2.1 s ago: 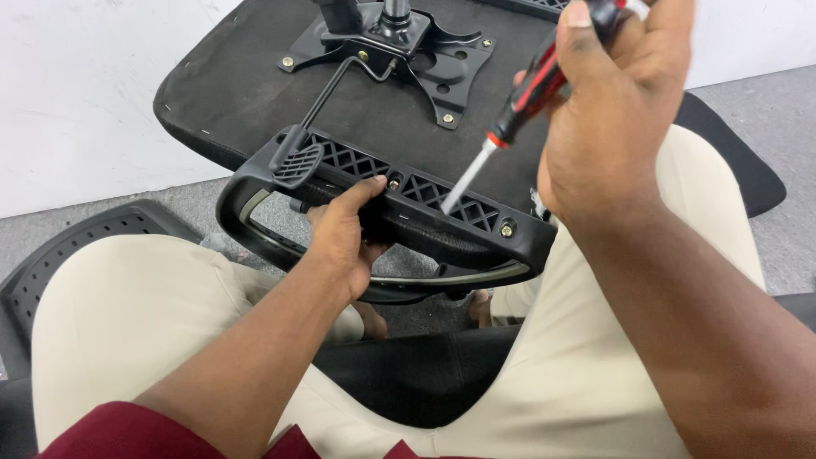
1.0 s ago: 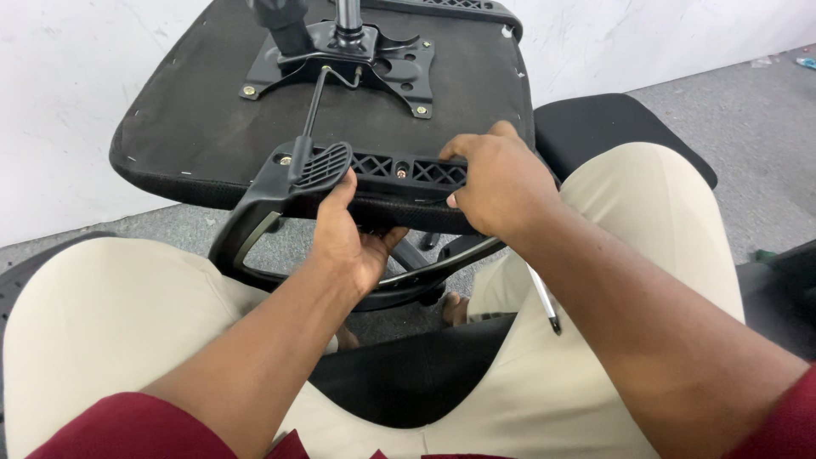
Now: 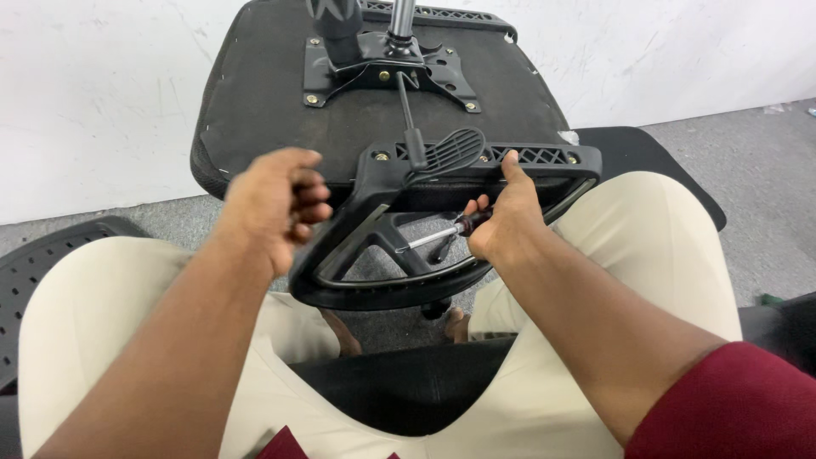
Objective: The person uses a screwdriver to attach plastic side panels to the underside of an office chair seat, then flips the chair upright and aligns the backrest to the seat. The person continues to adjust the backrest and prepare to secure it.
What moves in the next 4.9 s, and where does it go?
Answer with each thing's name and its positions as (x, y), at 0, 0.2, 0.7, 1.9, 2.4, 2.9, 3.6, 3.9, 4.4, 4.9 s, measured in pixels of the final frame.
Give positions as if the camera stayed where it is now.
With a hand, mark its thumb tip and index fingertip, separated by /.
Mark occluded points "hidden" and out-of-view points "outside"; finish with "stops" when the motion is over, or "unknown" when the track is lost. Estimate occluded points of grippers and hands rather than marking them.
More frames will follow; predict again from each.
red and black screwdriver: (459, 228) (465, 223) (454, 215) (428, 248) (426, 109) (384, 67) (338, 71) (323, 75) (313, 74) (312, 84)
black office chair seat with armrests: (389, 92) (403, 88) (387, 91) (340, 100) (344, 98) (353, 86) (343, 99) (334, 99) (326, 101) (326, 101)
left hand: (310, 156)/(305, 181) (229, 135)/(227, 164) (243, 154)/(249, 173) (175, 185)/(199, 207) (298, 197)/(295, 185) (280, 196)/(290, 228) (232, 177)/(252, 182) (229, 189)/(250, 198) (301, 118)/(291, 92) (347, 124)/(346, 104)
right hand: (515, 151)/(495, 180) (522, 144)/(504, 171) (499, 138)/(490, 164) (457, 170)/(458, 180) (451, 8)/outside outside (299, 17)/outside (284, 28)/outside (302, 23)/outside (284, 34)/outside

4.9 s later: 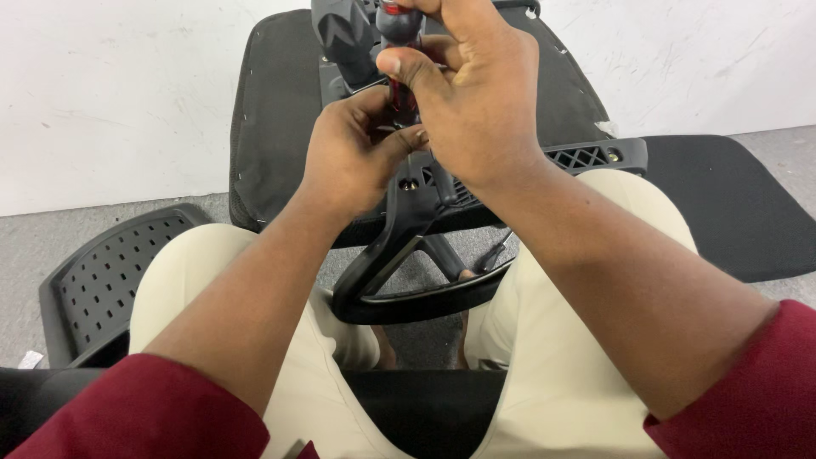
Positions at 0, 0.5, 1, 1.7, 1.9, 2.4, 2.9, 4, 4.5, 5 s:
red and black screwdriver: (402, 98) (400, 102) (420, 101) (435, 110) (513, 95) (619, 144) (677, 190) (654, 209) (596, 231) (600, 215)
black office chair seat with armrests: (408, 117) (408, 117) (424, 116) (430, 115) (439, 113) (462, 112) (460, 102) (444, 88) (422, 102) (420, 92)
left hand: (424, 134)/(425, 114) (428, 134)/(416, 115) (453, 243)/(415, 147) (452, 235)/(431, 169) (461, 234)/(439, 167) (457, 237)/(458, 153) (423, 219)/(429, 145) (365, 196)/(377, 126) (318, 186)/(309, 147) (316, 170)/(304, 126)
right hand: (381, 51)/outside (398, 60)/(393, 6) (409, 49)/(402, 44) (418, 82)/(437, 39) (554, 21)/(549, 18) (665, 72)/(640, 89) (687, 133)/(680, 144) (617, 137)/(628, 166) (564, 175)/(604, 169) (571, 159)/(614, 151)

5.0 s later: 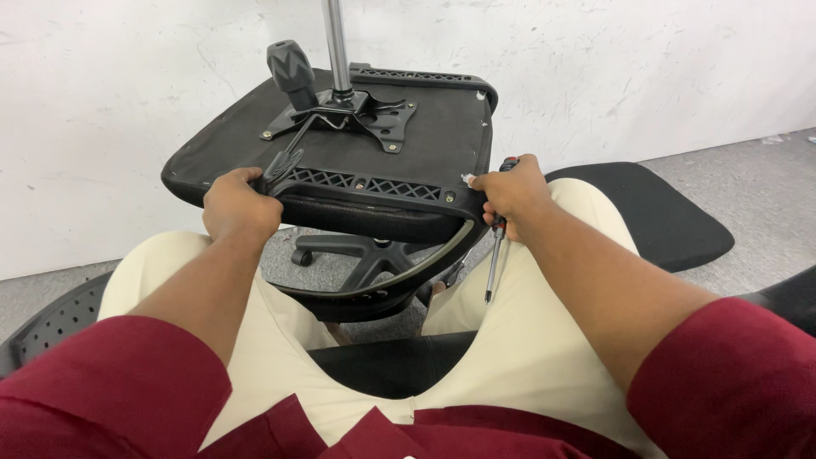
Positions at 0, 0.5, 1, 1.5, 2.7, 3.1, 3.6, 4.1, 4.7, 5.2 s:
red and black screwdriver: (500, 222) (482, 204) (484, 150) (404, 108) (376, 117) (369, 121) (366, 123) (371, 125) stops
left hand: (268, 209)/(256, 174) (310, 208)/(281, 176) (330, 175)/(315, 144) (352, 175)/(364, 169) (374, 163)/(376, 162) (386, 142)/(373, 140) (374, 156)/(381, 143) (387, 147)/(384, 140) (391, 147)/(373, 149) (382, 156)/(377, 146)
right hand: (469, 180)/(502, 173) (481, 153)/(489, 145) (507, 106)/(516, 88) (412, 74)/(423, 42) (376, 89)/(367, 69) (357, 96)/(359, 70) (351, 105)/(361, 64) (364, 99)/(353, 77) (370, 113)/(365, 67) (368, 113)/(369, 71)

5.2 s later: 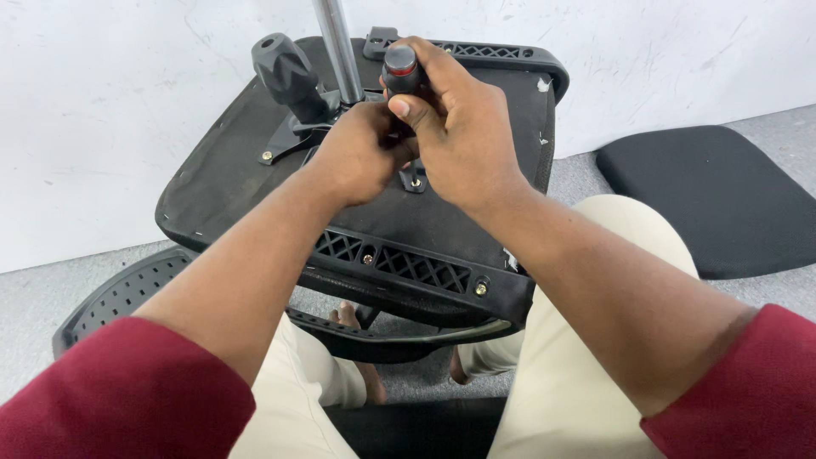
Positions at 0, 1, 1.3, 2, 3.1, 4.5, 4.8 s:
red and black screwdriver: (404, 115) (555, 200) (549, 213) (473, 293) (596, 171) (627, 233) (620, 227)
black office chair seat with armrests: (357, 162) (363, 165) (362, 166) (364, 147) (365, 152) (417, 146) (415, 146)
left hand: (417, 147)/(410, 134) (373, 241)/(378, 257) (372, 245)/(369, 259) (266, 195)/(230, 191) (249, 208)/(251, 222) (295, 181)/(265, 167) (289, 179)/(264, 155)
right hand: (395, 102)/(394, 45) (544, 144)/(540, 165) (534, 157)/(529, 176) (455, 214)/(458, 232) (574, 107)/(586, 124) (597, 180)/(613, 192) (609, 157)/(623, 167)

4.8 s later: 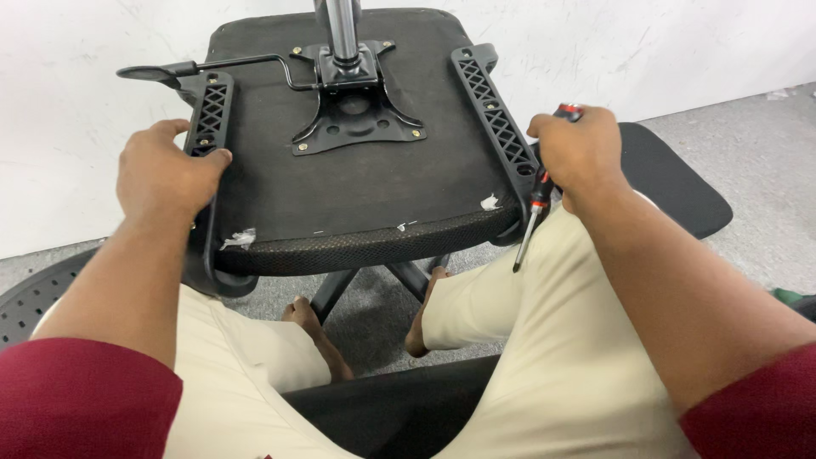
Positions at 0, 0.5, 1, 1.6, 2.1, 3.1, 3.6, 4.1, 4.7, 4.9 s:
red and black screwdriver: (542, 191) (493, 87) (482, 85) (482, 89) (475, 82) (468, 80) (466, 77) (462, 70) (470, 69) (462, 71)
left hand: (220, 156)/(190, 130) (388, 154)/(383, 130) (404, 155)/(402, 138) (403, 152)/(403, 141) (440, 126)/(433, 119) (408, 158)/(407, 143) (406, 158)/(404, 146) stops
right hand: (529, 129)/(541, 138) (542, 10)/(516, 65) (513, 18)/(500, 54) (513, 29)/(497, 57) (492, 19)/(481, 57) (472, 49)/(482, 50) (486, 26)/(486, 37) (493, 20)/(486, 43) (488, 31)/(500, 8) (481, 42)/(492, 31)

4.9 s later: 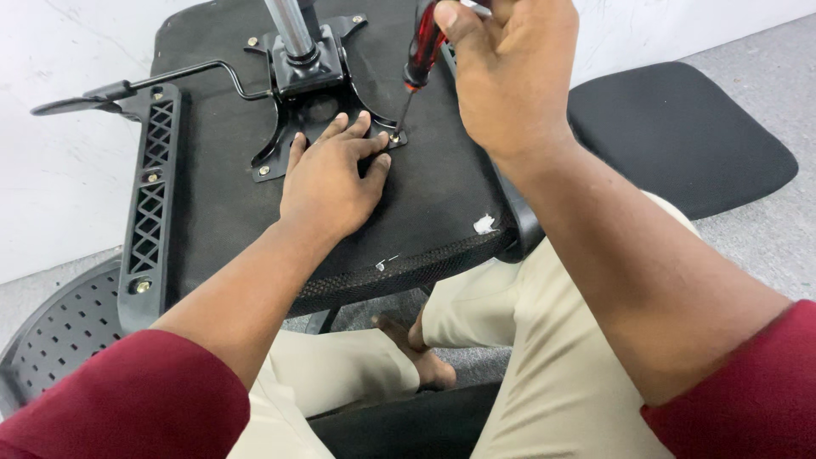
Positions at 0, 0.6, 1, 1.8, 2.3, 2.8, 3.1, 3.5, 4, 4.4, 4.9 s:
red and black screwdriver: (423, 54) (434, 56) (431, 50) (437, 54) (426, 57) (422, 63) (429, 58) (426, 64) (421, 80) (427, 77) (434, 62)
right hand: (442, 12)/outside outside/(457, 2) (464, 5)/(454, 13) (466, 1)/(453, 16) (444, 13)/(442, 16) (428, 12)/(424, 27) (449, 3)/(452, 29) (423, 28)/outside (437, 59)/(464, 28) (424, 54)/(476, 23) (462, 38)/(487, 12)

